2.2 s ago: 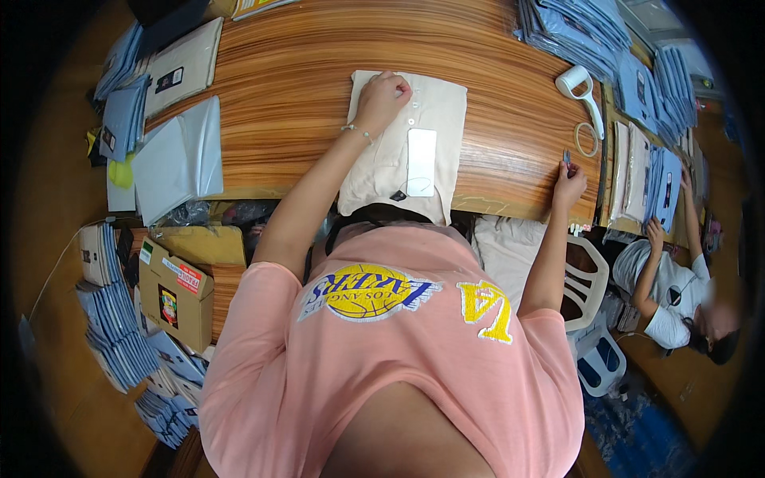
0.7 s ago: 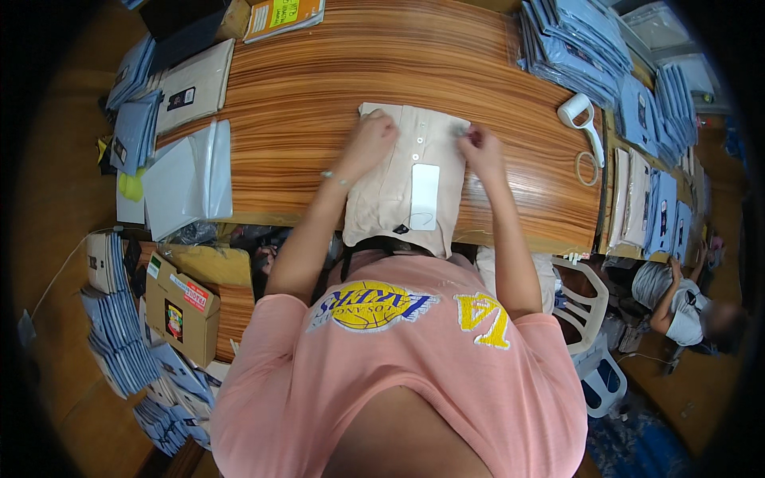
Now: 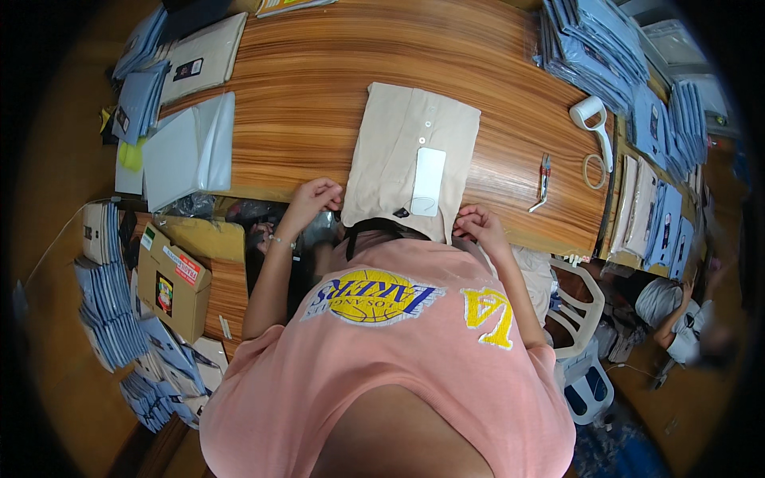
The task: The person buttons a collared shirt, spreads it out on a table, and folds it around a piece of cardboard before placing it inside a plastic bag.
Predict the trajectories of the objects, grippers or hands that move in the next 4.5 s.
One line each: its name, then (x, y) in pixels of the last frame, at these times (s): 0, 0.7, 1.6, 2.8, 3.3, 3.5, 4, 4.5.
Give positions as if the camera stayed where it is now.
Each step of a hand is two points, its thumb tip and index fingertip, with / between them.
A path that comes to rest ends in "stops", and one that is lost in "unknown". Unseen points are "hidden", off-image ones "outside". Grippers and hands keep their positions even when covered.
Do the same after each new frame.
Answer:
left hand: (340, 189)/(340, 194) (351, 214)/(344, 195) (419, 189)/(423, 168) (430, 237)/(409, 203) (372, 323)/(368, 317) (366, 331)/(367, 334) (402, 339)/(404, 336) (386, 351)/(386, 348)
right hand: (462, 220)/(462, 213) (450, 223)/(457, 215) (449, 157)/(446, 146) (501, 159)/(509, 137) (508, 192)/(508, 177) (510, 188)/(509, 174) (506, 189)/(505, 173) (504, 178)/(502, 164)

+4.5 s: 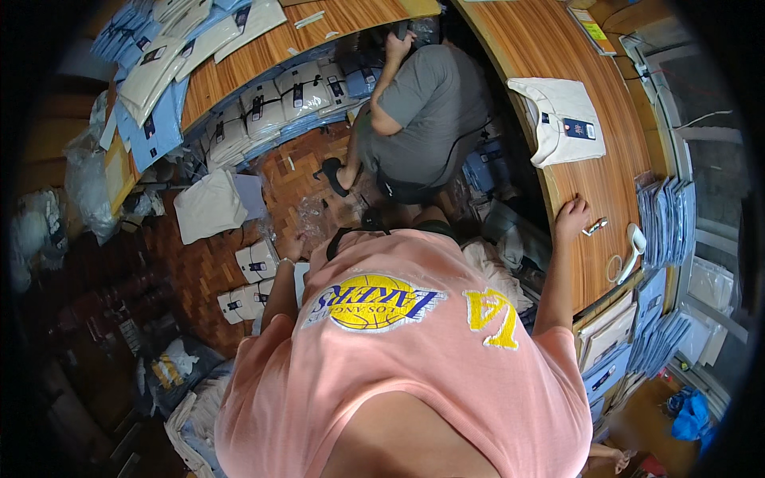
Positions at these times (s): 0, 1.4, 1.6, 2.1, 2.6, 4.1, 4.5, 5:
left hand: (305, 236)/(307, 235) (317, 214)/(317, 213) (334, 210)/(333, 207) (317, 223)/(317, 219) (306, 259)/(304, 255) (319, 269)/(316, 263) (317, 273)/(313, 266) (314, 279)/(310, 272)
right hand: (573, 200)/(578, 194) (555, 193)/(571, 189) (549, 186)/(566, 183) (553, 193)/(571, 190) (558, 196)/(574, 192) unknown

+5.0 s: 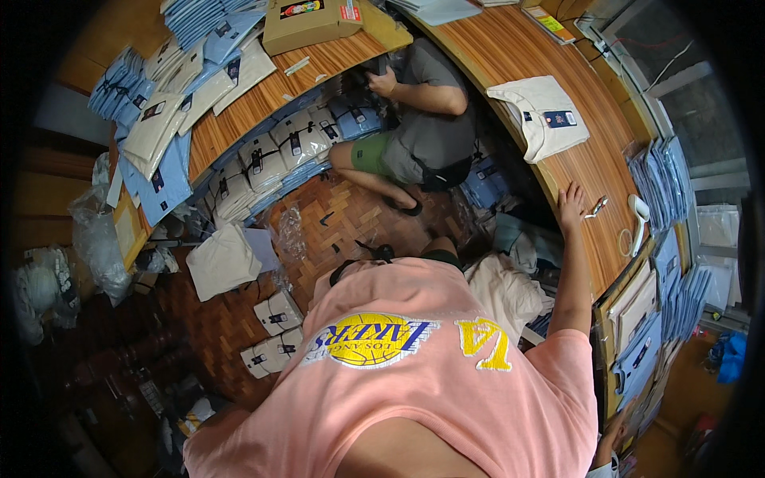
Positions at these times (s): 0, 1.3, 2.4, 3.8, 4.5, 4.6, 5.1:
left hand: (338, 318)/(333, 312) (344, 236)/(346, 206) (494, 126)/(511, 119) (523, 158)/(520, 151) (519, 151)/(517, 150) (518, 149)/(515, 149) (509, 147)/(506, 149)

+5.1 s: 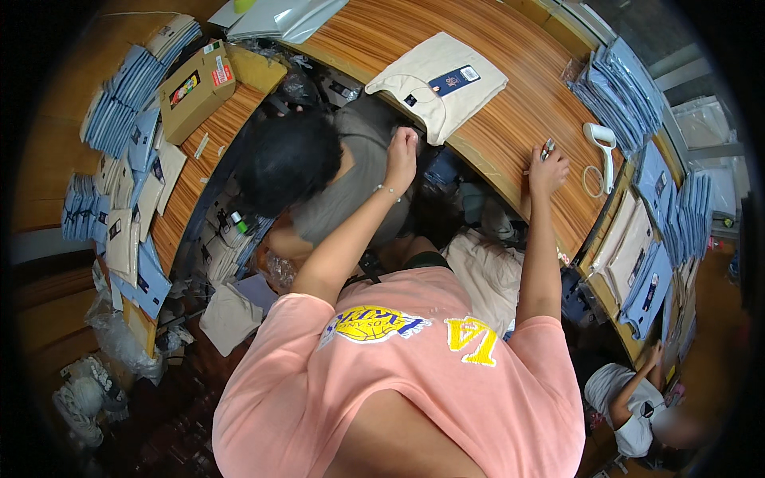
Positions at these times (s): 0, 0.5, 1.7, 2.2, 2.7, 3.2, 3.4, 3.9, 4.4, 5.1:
metal thread snips: (547, 149) (538, 152) (531, 144) (538, 160) stops
clear plastic bag: hidden hidden hidden (287, 16) (286, 18) (289, 16) outside outside (509, 48) (507, 45)
left hand: (413, 135)/(413, 138) (437, 182)/(430, 185) (411, 104)/(394, 74) (310, 25)/(306, 20) (318, 24)/(316, 21) (313, 10)/(313, 18) outside outside (443, 52)/(439, 50) (447, 43)/(444, 39)
right hand: (538, 149)/(554, 147) (532, 154)/(545, 148) (534, 154)/(551, 146) (504, 82)/(509, 76) (322, 44)/(324, 39) (313, 40)/(319, 20) (310, 28)/(327, 8) (439, 7)/(438, 11) (514, 94)/(517, 93) (506, 87)/(511, 88)

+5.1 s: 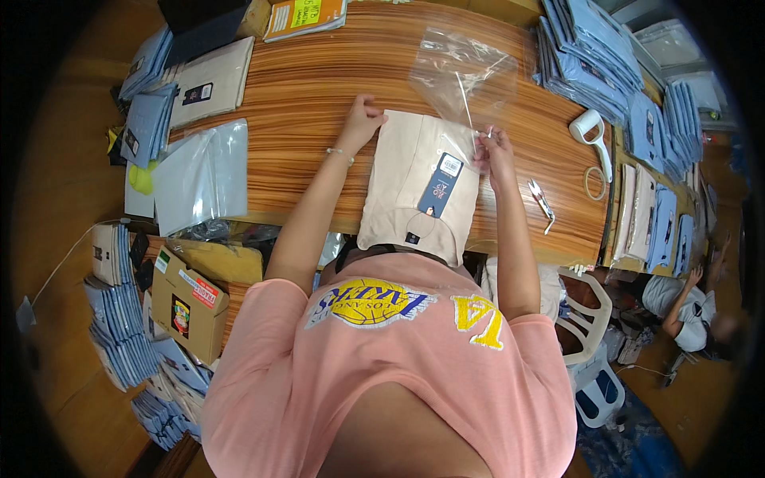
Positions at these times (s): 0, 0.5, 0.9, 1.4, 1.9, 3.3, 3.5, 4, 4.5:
clear plastic bag: (463, 84) (450, 90) (444, 84) (449, 81) (430, 73) (433, 116) (428, 138) (418, 172) (421, 177)
left hand: (391, 110)/(380, 100) (402, 63)/(435, 103) (416, 81)/(426, 86) (404, 78)/(411, 81) (395, 91)/(395, 94) (381, 168)/(378, 163) (376, 189)/(376, 182) (361, 235)/(363, 230) (365, 218)/(359, 218)
right hand: (482, 135)/(485, 127) (474, 124)/(473, 104) (502, 109)/(503, 96) (499, 111)/(497, 107) (483, 114)/(483, 117) (472, 187)/(477, 190) (467, 210)/(468, 208) (457, 251)/(454, 250) (458, 238)/(457, 240)

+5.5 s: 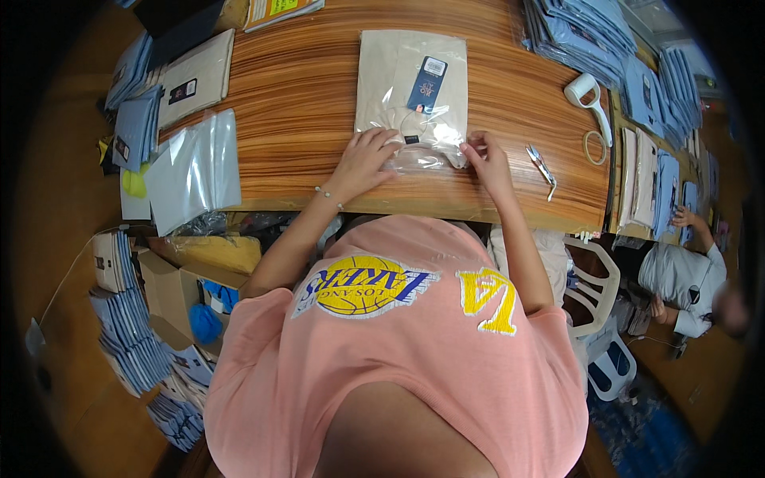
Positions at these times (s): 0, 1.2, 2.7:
folded cream shirt with hang tag: (411, 96) (407, 108) (403, 110)
clear plastic bag: (411, 102) (404, 113) (399, 113)
left hand: (399, 164)/(400, 139) (418, 180)/(406, 142) (405, 165)/(407, 119)
right hand: (456, 148)/(465, 137) (456, 152)/(451, 147) (429, 156)/(422, 134)

